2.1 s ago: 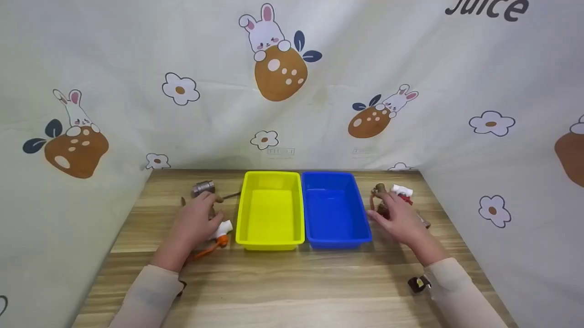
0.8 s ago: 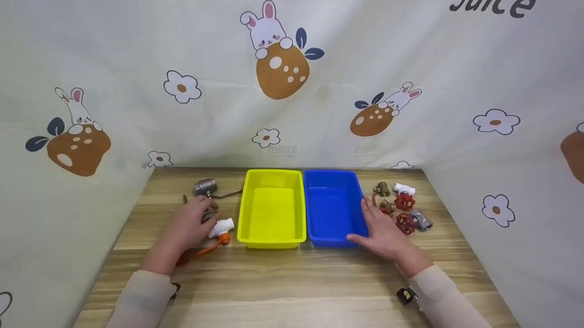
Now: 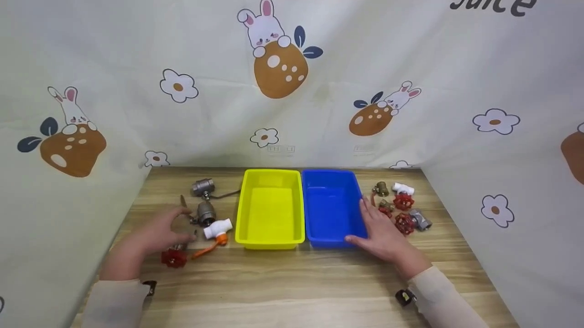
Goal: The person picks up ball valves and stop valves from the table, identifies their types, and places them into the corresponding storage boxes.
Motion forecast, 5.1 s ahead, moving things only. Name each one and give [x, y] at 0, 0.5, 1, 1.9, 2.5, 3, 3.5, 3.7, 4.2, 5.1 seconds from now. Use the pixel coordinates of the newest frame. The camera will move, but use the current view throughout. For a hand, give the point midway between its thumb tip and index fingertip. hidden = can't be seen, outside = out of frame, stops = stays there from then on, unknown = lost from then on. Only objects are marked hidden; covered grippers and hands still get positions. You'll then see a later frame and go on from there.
silver stop valve with red handwheel: [177, 251] [180, 248] [182, 246] [190, 244] [196, 233] [201, 225] [209, 219] [212, 215] [219, 210] [238, 202]
left hand: [191, 228] [182, 247] [183, 247] [190, 239] [198, 230] [203, 222] [211, 214] [215, 211] [222, 206] [244, 200]

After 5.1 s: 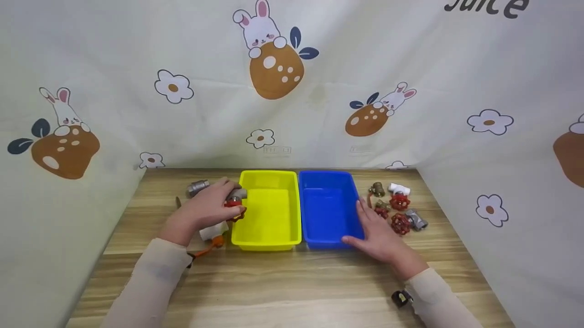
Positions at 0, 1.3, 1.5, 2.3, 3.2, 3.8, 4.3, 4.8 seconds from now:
silver stop valve with red handwheel: [235, 203] [264, 195] [268, 194] [277, 188] [281, 185] [282, 190] [282, 194] [281, 197]
left hand: [240, 201] [267, 196] [272, 195] [281, 190] [284, 186] [284, 189] [283, 195] [282, 200]

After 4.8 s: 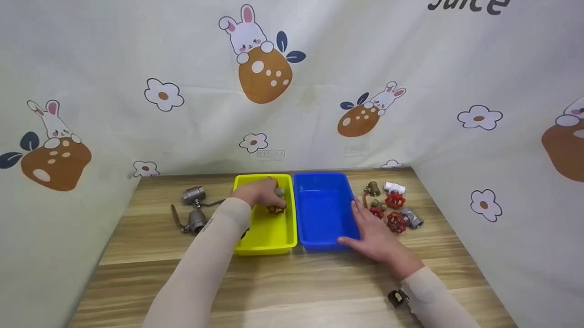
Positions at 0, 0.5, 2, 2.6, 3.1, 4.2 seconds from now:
left hand: [278, 204] [278, 205] [281, 204] [273, 193] [257, 198] [238, 215]

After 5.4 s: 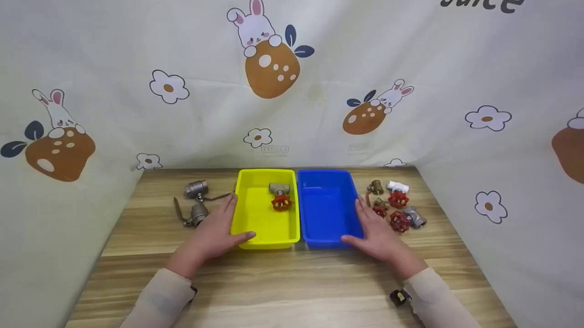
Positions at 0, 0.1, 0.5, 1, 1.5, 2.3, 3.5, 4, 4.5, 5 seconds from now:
right hand: [346, 220] [346, 221] [346, 220] [346, 220] [346, 220] [361, 209] [403, 211] [402, 213] [400, 216] [399, 218]

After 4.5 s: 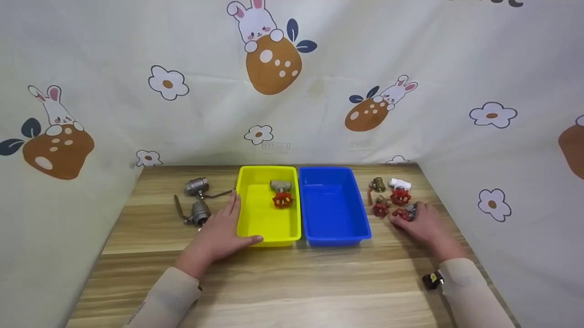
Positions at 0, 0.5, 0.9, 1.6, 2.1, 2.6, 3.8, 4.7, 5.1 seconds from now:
silver stop valve with red handwheel: [407, 214] [407, 214] [406, 213] [406, 214] [402, 205] [387, 198] [348, 187] [320, 178] [310, 175]
right hand: [402, 213] [401, 215] [401, 217] [398, 219] [393, 210] [378, 199] [339, 185] [312, 179] [301, 176]

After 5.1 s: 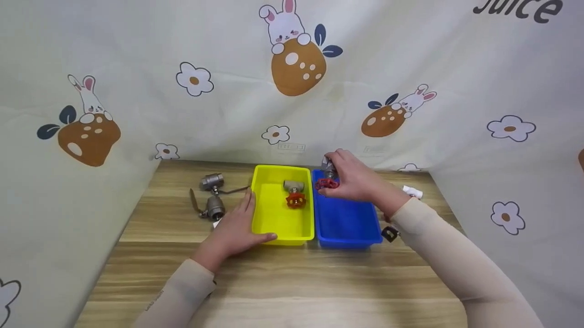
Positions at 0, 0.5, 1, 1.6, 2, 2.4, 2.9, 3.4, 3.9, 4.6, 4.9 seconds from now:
silver stop valve with red handwheel: [328, 176] [317, 176] [308, 174] [297, 175] [291, 173] [285, 174] [281, 173] [279, 174] [277, 175] [274, 178] [273, 179]
right hand: [317, 178] [306, 178] [297, 176] [286, 177] [280, 175] [275, 175] [270, 174] [267, 175] [266, 176] [264, 180] [264, 181]

